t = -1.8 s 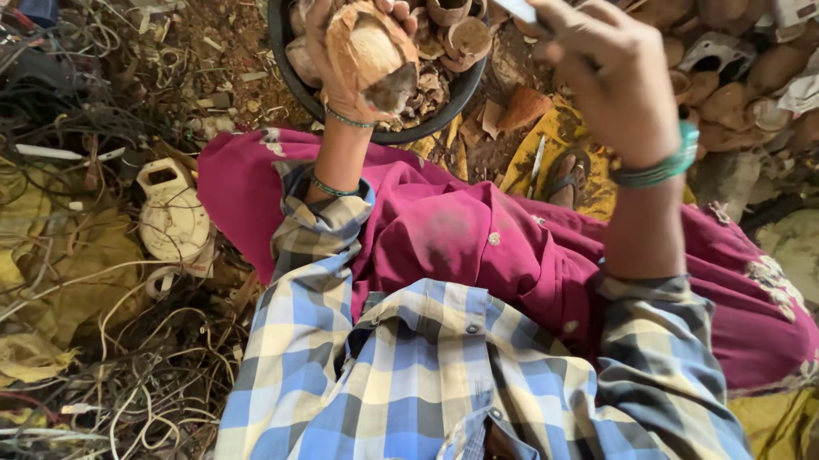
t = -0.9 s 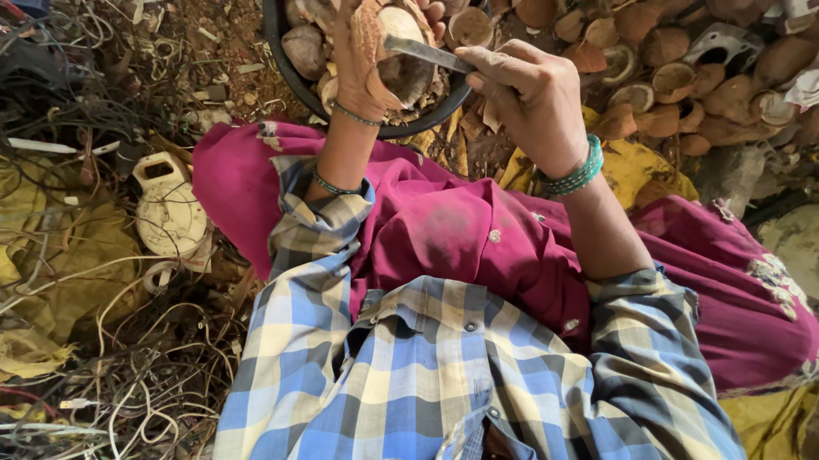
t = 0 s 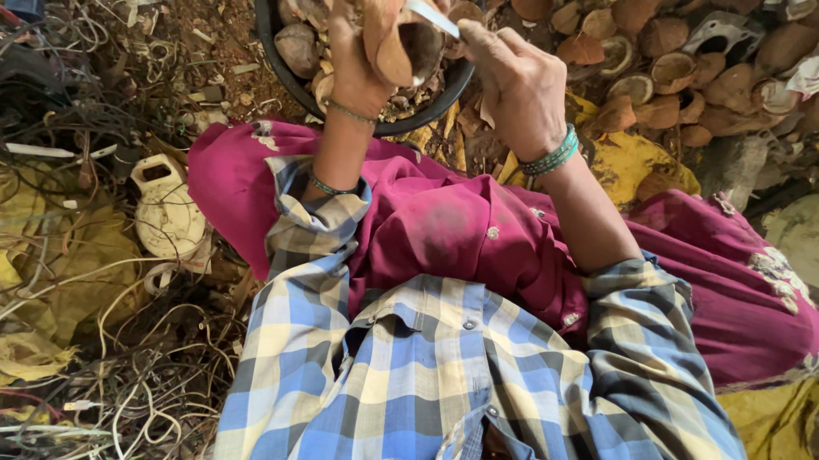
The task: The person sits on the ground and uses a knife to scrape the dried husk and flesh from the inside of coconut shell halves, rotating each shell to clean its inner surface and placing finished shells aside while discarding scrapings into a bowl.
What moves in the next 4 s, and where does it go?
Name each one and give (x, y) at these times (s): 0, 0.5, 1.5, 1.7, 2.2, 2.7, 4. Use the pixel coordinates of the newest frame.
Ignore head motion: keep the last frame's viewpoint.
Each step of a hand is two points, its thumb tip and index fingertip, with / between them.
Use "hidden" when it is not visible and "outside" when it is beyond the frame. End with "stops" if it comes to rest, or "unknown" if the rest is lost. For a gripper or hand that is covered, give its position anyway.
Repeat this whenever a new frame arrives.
metal knife: (445, 23) (442, 31) (485, 21) (461, 39) (429, 76) (428, 81) (487, 28)
tan coconut shell: (403, 41) (386, 43) (395, 37) (420, 43) (419, 37) (424, 38) (448, 41)
left hand: outside (335, 12)/(389, 8) outside (373, 13)/(403, 9) (378, 0)/outside outside (413, 11)/(426, 3)
right hand: (480, 54)/(467, 17) (477, 64)/(463, 30) (462, 54)/(463, 49) (430, 78)/(430, 63) (431, 86)/(433, 66) (434, 89)/(436, 70) (455, 66)/(451, 47)

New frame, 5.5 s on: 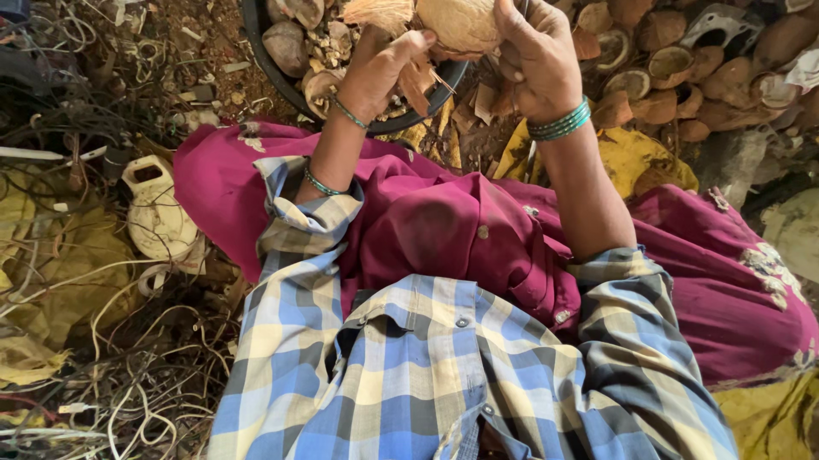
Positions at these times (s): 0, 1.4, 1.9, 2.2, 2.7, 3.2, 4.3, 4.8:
tan coconut shell: (461, 23) (600, 6) outside outside (491, 2) (420, 13) outside outside
brown coconut husk pieces: (412, 83) (431, 95) outside hidden hidden hidden hidden hidden
left hand: (419, 41)/(425, 29) (457, 64)/(452, 73) (500, 42)/outside unknown
right hand: (507, 4)/(513, 25) outside outside outside outside (521, 7)/outside (503, 30)/outside (514, 43)/outside

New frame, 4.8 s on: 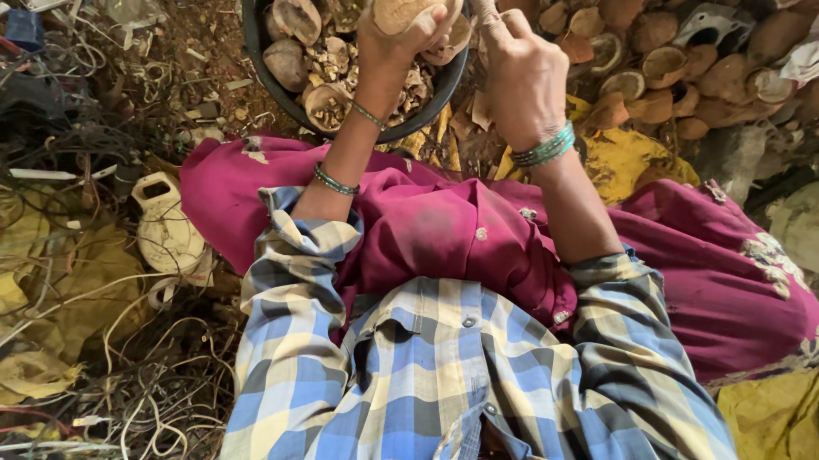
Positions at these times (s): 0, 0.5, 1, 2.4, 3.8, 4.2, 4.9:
metal knife: (476, 8) (489, 7) (503, 7) hidden outside outside outside
tan coconut shell: (412, 13) (429, 21) (428, 19) (411, 11) (396, 0) stops
left hand: (434, 16)/outside (445, 35)/(438, 5) (437, 47)/outside (403, 13)/outside outside (411, 2)/outside unknown
right hand: (495, 54)/outside (516, 39)/(498, 8) (524, 32)/(519, 15) (525, 7)/(541, 6) (484, 41)/outside (470, 52)/outside (462, 49)/outside

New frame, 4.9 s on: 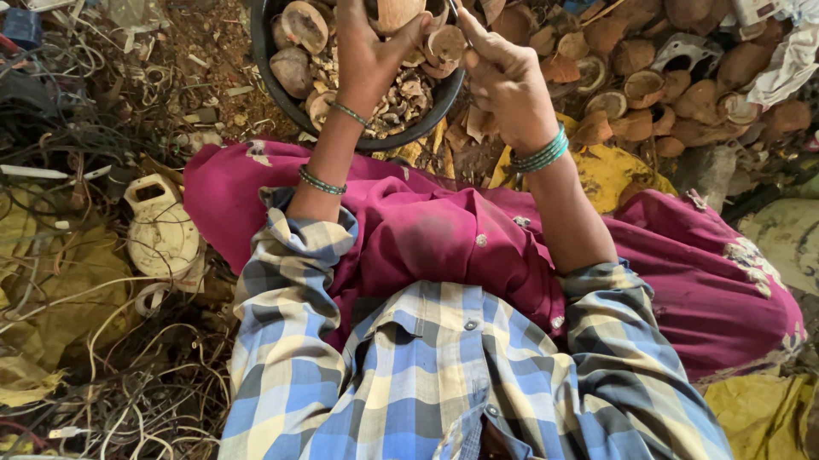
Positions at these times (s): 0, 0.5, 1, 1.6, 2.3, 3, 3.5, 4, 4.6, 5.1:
metal knife: (454, 10) (494, 8) (493, 38) (474, 47) (449, 59) (440, 88) (449, 64) (423, 78) (419, 93) (428, 60)
tan coconut shell: (401, 15) (399, 15) (435, 25) (386, 39) (385, 43) (384, 56) (366, 52) (354, 53) (360, 44) (352, 44)
right hand: (468, 62)/(464, 12) (499, 29)/(490, 7) (488, 29)/(482, 38) (500, 36)/(491, 6) (480, 72)/(471, 53) (469, 93)/(456, 92) (490, 78)/(470, 65) (460, 89)/(446, 73) (440, 96)/(436, 101) (448, 71)/(444, 66)

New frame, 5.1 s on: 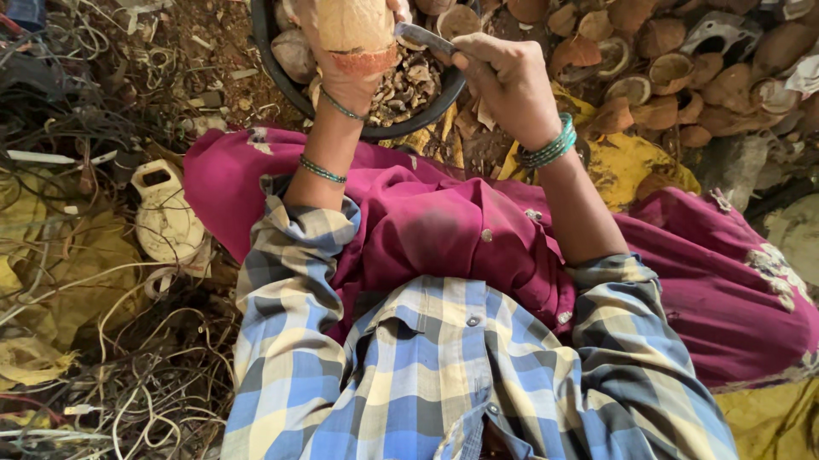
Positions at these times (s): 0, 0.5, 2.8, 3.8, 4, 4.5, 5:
metal knife: (435, 43) (397, 131) (711, 120) (464, 131) (462, 131) (458, 132) (470, 117)
tan coconut shell: (356, 26) (341, 95) (258, 26) (408, 107) (405, 109) (408, 111) (399, 112)
left hand: outside outside/(397, 31) outside (406, 87)/(412, 84) (411, 95)/(408, 86) (425, 104)/(403, 86) (390, 90)/(400, 88)
right hand: (456, 56)/(452, 50) (427, 120)/(410, 111) (614, 181)/(615, 165) (477, 141)/(486, 138) (475, 143)/(482, 139) (471, 141)/(477, 143) (488, 126)/(488, 127)

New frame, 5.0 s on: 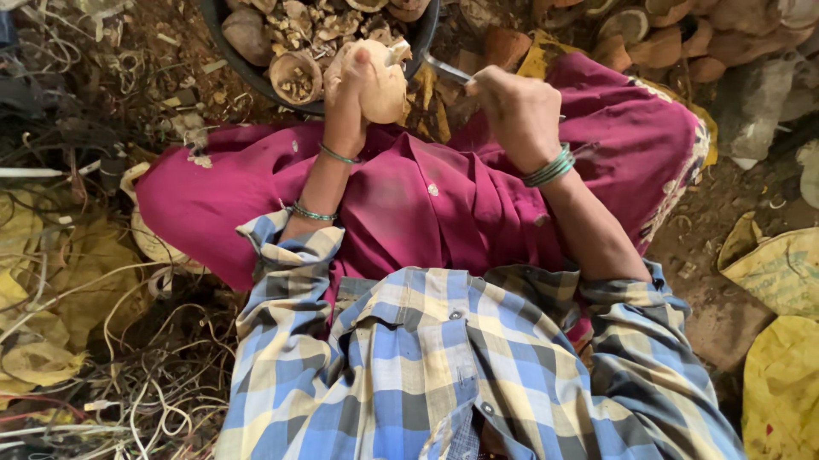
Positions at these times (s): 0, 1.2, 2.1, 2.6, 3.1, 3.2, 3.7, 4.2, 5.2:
metal knife: (454, 74) (531, 24) (441, 56) (433, 63) (464, 43) (457, 45) (427, 72) (420, 133) (421, 135)
tan coconut shell: (375, 80) (315, 22) (314, 31) stops
small coconut flesh piece: (399, 52) (490, 50) (405, 70) (413, 83) (410, 84) (428, 94) (410, 116) (378, 96) (379, 103)
left hand: (362, 57)/(376, 55) (324, 36)/outside (385, 58)/(399, 33) (391, 69)/(417, 48) (387, 65)/(416, 38) (405, 73)/(433, 49) (379, 65)/(435, 54) (331, 55)/(386, 50) (326, 55)/(399, 80)
right hand: (476, 82)/(477, 83) (507, 46)/(500, 37) (445, 88)/(432, 84) (425, 106)/(430, 99) (452, 78)/(453, 59) (449, 84)/(452, 61) (428, 103)/(432, 88) (449, 143)/(431, 126) (459, 143)/(433, 128)

